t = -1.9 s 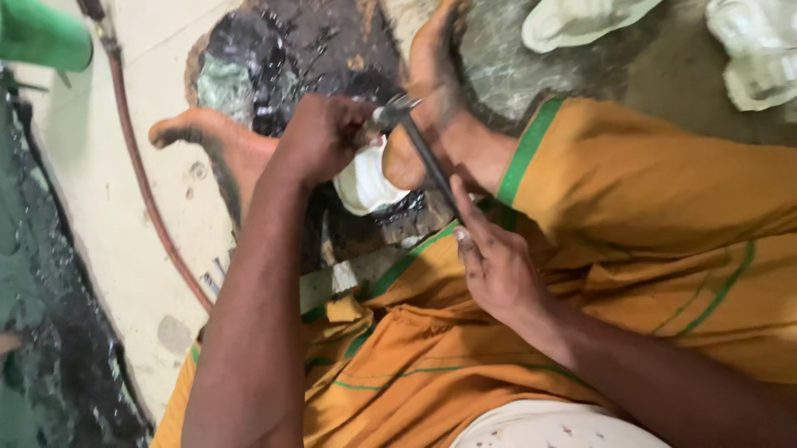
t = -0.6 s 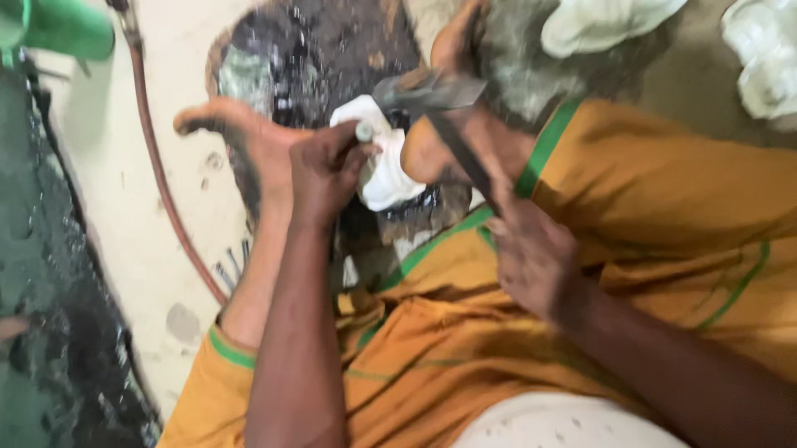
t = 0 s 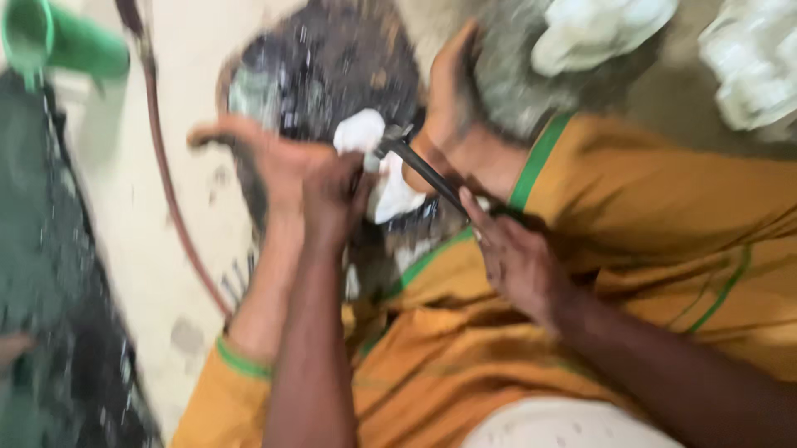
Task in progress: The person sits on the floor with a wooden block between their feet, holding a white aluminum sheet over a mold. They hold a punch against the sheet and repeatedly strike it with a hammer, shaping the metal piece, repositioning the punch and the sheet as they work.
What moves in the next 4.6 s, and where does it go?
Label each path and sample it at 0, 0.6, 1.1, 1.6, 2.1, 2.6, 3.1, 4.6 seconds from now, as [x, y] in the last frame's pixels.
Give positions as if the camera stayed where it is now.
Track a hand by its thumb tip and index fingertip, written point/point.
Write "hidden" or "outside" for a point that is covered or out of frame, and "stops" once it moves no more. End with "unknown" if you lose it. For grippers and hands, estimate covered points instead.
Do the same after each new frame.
dark-handled metal hammer: [425, 171] [444, 148] [498, 156] [482, 137] [443, 155] [453, 158] [453, 149] [472, 105]
short metal punch: [370, 165] [372, 141] [375, 162] [381, 167] [383, 173] [379, 185] [370, 143] [386, 115]
left hand: [375, 170]/[358, 157] [380, 156]/[371, 137] [384, 171]/[373, 152] [388, 177]/[379, 153] [386, 188]/[378, 170] [374, 186]/[367, 172] [371, 153]/[371, 134] [393, 130]/[394, 112]
right hand: [487, 235]/[478, 198] [493, 218]/[488, 173] [505, 233]/[490, 200] [506, 229]/[504, 186] [501, 226]/[495, 184] [500, 229]/[498, 186] [507, 217]/[502, 177] [513, 186]/[508, 135]

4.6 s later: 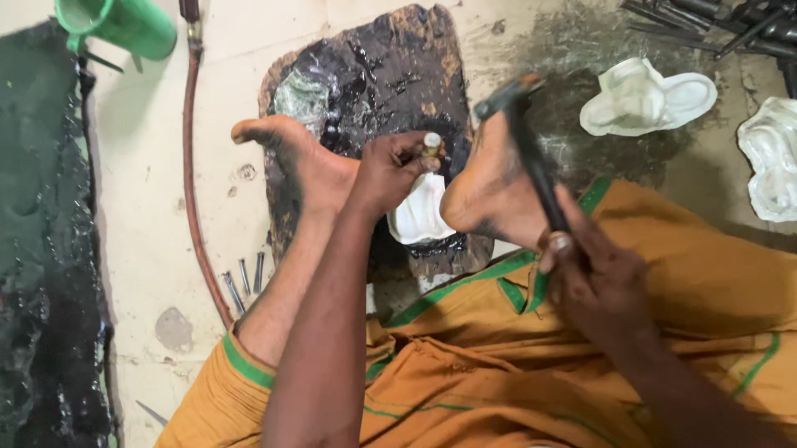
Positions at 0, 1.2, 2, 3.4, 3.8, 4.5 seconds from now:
dark-handled metal hammer: [529, 156] [577, 41] [602, 14] [662, 170] [511, 183] [498, 201]
short metal punch: [430, 146] [444, 144] [452, 149] [444, 158] [442, 170] [437, 153]
left hand: [433, 161]/[438, 144] [451, 160]/[440, 145] [457, 165]/[448, 147] [423, 173]/[448, 142] [424, 184]/[448, 151] [436, 164]/[440, 143]
right hand: [557, 241]/[561, 190] [615, 156]/[606, 150] [608, 175]/[595, 116] [558, 259]/[564, 214] [539, 268]/[538, 241] [521, 265]/[535, 221]

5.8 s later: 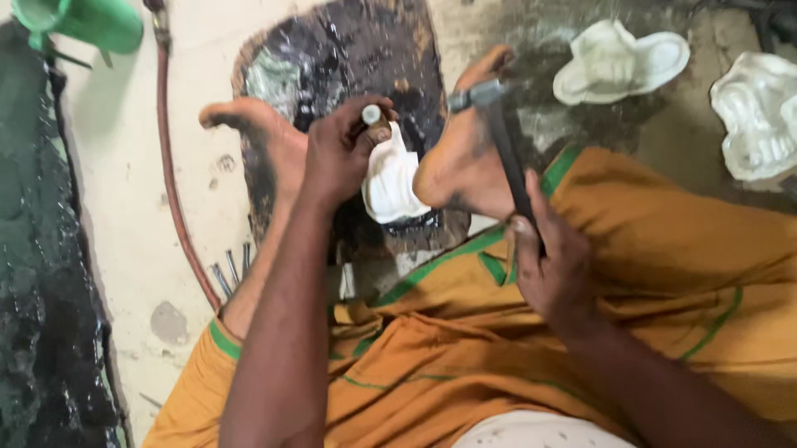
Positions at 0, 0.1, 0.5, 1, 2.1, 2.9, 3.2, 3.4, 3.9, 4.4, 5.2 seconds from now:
dark-handled metal hammer: [507, 152] [497, 150] [457, 159] [489, 175] [477, 174] [539, 205] [469, 213] [540, 229] [498, 156] [406, 198] [452, 245]
short metal punch: [375, 121] [385, 131] [404, 141] [401, 139] [405, 162] [422, 174] [424, 183] [422, 187] [366, 175] [374, 173] [383, 196]
left hand: [385, 139]/[394, 113] [388, 144]/[399, 124] [399, 154]/[410, 141] [395, 157]/[396, 136] [407, 178]/[408, 151] [408, 186]/[419, 163] [397, 191]/[426, 157] [401, 173]/[428, 141] [386, 172]/[378, 159] [392, 173]/[389, 159] [397, 204]/[392, 181]
right hand: [516, 218]/[525, 174] [516, 219]/[526, 175] [511, 228]/[512, 194] [519, 229]/[528, 192] [513, 238]/[512, 191] [506, 249]/[505, 210] [502, 252]/[500, 213] [491, 243]/[487, 206] [543, 227]/[536, 183] [500, 221]/[445, 171] [500, 235]/[473, 209]

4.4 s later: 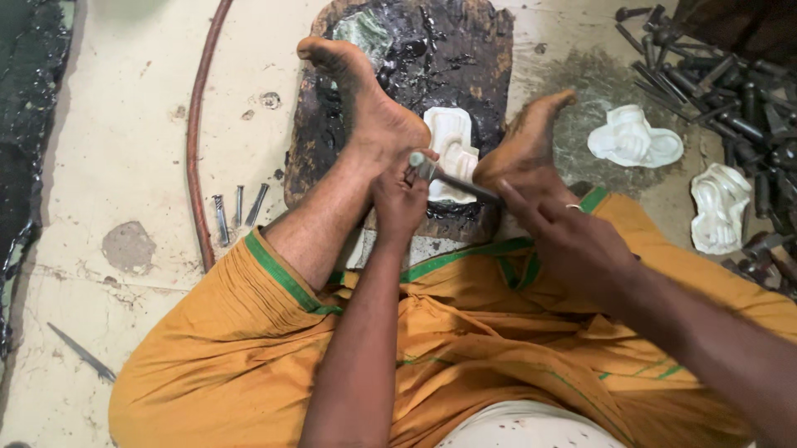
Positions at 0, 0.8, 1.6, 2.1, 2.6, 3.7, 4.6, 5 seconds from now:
dark-handled metal hammer: [467, 188] [491, 242] [504, 130] [453, 70] [498, 77] [553, 72] [619, 157] [532, 156]
short metal punch: [415, 165] [419, 188] [405, 169] [406, 162] [414, 137] [444, 122] [456, 132] [462, 140]
left hand: [431, 171]/[434, 157] [427, 199]/[433, 177] [421, 171]/[420, 154] [418, 169]/[419, 154] [423, 147]/[425, 137] [440, 136]/[449, 128] [447, 142]/[455, 134] [447, 150]/[456, 137]
right hand: [545, 229]/[516, 173] [539, 243]/[520, 215] [581, 212]/[569, 166] [552, 184]/[553, 117] [523, 188]/[529, 116] [555, 175]/[559, 115] [570, 209]/[592, 170] [544, 225]/[553, 199]

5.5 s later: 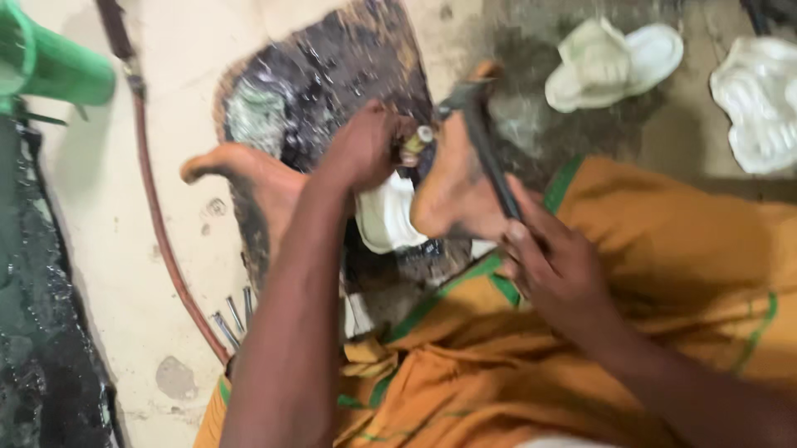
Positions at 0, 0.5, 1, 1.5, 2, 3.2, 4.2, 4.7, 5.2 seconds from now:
dark-handled metal hammer: [486, 149] [525, 67] [442, 121] outside [496, 38] [404, 140] [398, 168] [454, 195] [553, 1]
short metal punch: [418, 141] [391, 151] [403, 143] [410, 125] [404, 141] [379, 177] [397, 195] [399, 210] [389, 174]
left hand: [405, 152]/[405, 138] [400, 165]/[393, 153] [417, 154]/[401, 139] [424, 147]/[406, 126] [416, 151]/[401, 138] [393, 180]/[386, 170] [403, 203]/[399, 188] [408, 211]/[396, 203] [394, 186]/[390, 163]
right hand: [527, 239]/[523, 205] [584, 182]/[561, 117] [530, 128]/[498, 76] [584, 75]/[576, 37] [563, 105]/[550, 84] [527, 176]/[484, 153] [542, 228]/[452, 189] [581, 230]/[539, 179] [574, 176]/[532, 74]

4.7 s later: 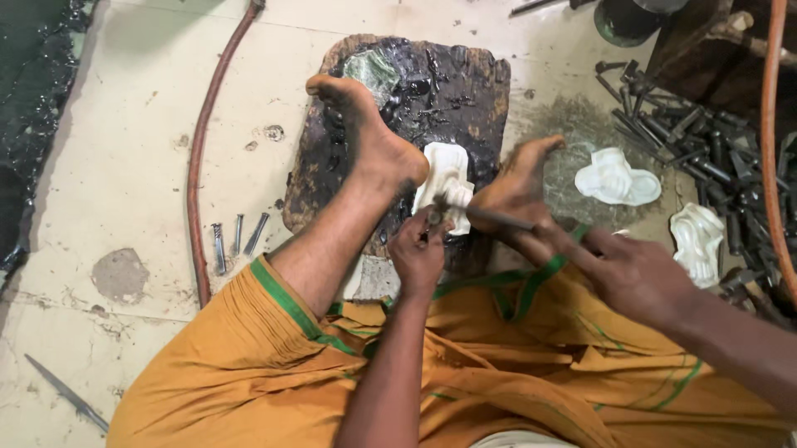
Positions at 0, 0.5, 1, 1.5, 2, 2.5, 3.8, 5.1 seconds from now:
dark-handled metal hammer: [496, 218] [681, 103] [523, 164] [628, 148] [598, 147] [511, 173] [584, 248] [550, 127]
short metal punch: [435, 217] [438, 186] [450, 173] [461, 168] [459, 168] [436, 182] [374, 139] [434, 149]
left hand: [441, 220]/[436, 209] [437, 197]/[445, 177] [458, 185]/[450, 173] [465, 185]/[454, 170] [464, 184]/[453, 166] [443, 194]/[435, 181] [385, 150]/[382, 130] [430, 156]/[441, 145]
right hand: [583, 276]/[567, 229] [642, 209]/[650, 136] [562, 225]/[551, 171] [565, 237]/[559, 199] [590, 219]/[586, 214] [559, 251]/[550, 200] [580, 317]/[602, 281] [515, 221]/[527, 177]

